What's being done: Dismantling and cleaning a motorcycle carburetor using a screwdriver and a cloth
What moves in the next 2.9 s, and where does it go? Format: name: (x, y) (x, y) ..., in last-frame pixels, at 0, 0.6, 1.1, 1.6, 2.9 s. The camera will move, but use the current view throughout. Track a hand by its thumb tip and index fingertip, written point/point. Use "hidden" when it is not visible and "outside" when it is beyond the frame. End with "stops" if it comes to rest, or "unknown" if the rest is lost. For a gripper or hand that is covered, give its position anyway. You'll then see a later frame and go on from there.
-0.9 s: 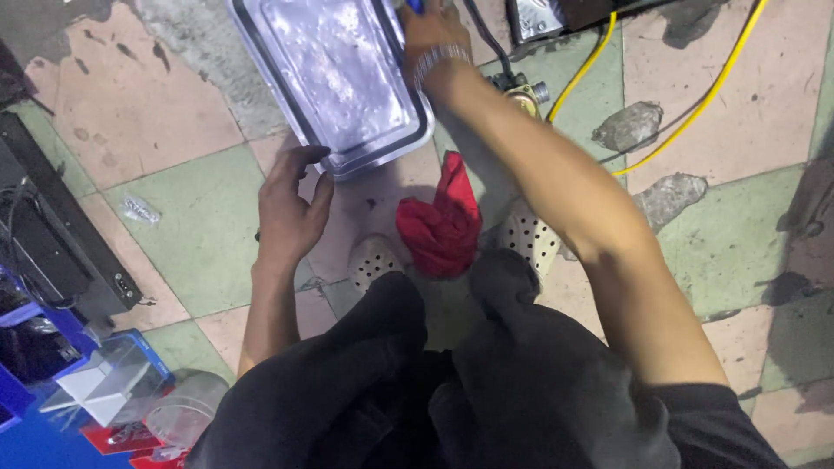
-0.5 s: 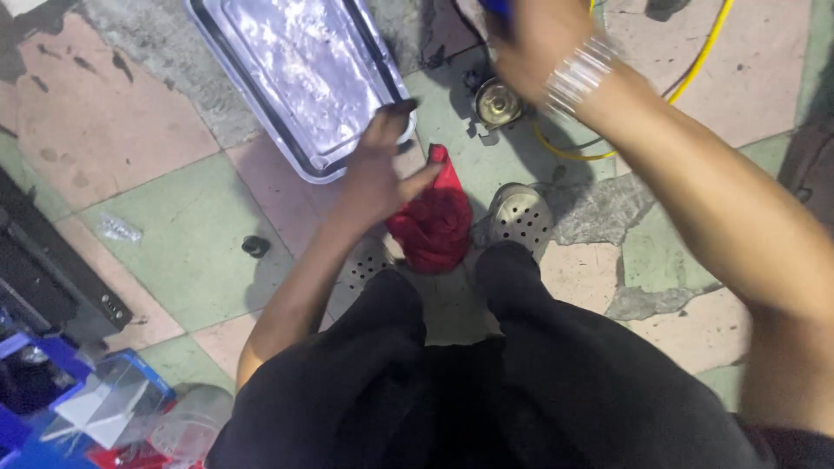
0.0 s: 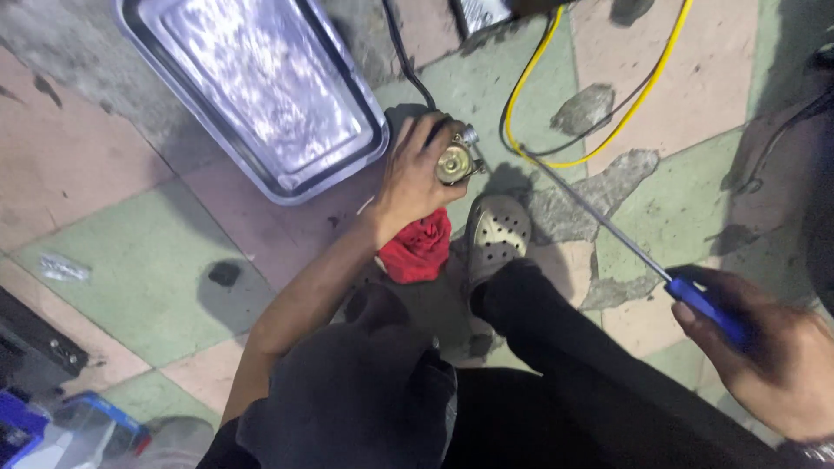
blue-handled screwdriver: (648, 261) (583, 252) (584, 254) (580, 250) (559, 248)
carburetor with brass cap: (455, 159) (460, 176) (460, 176) (456, 176) (450, 172)
left hand: (471, 193)/(459, 125) (487, 196)/(472, 154) (488, 194)/(473, 152) (484, 189)/(469, 152) (482, 182)/(465, 151)
right hand: (679, 314)/(679, 276) (611, 296)/(606, 254) (612, 295)/(606, 256) (607, 291)/(602, 252) (580, 268)/(561, 281)

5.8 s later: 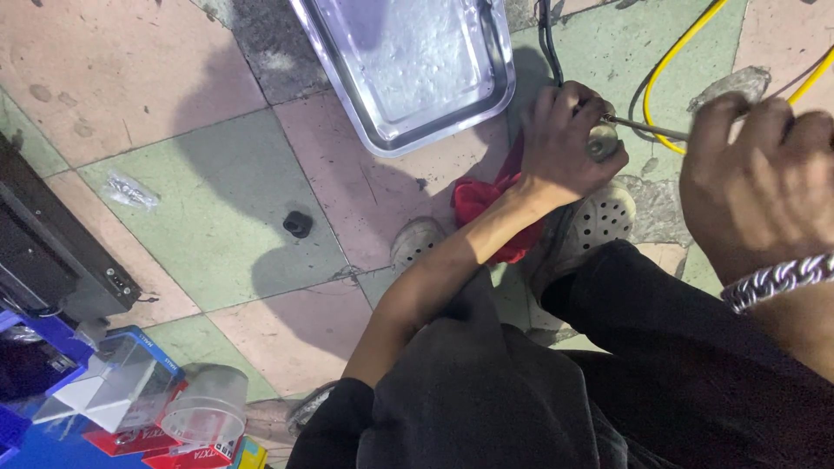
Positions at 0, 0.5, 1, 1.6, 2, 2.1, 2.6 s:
blue-handled screwdriver: (680, 135) (668, 135) (657, 134) (785, 125) (751, 99) (740, 98) (801, 352)

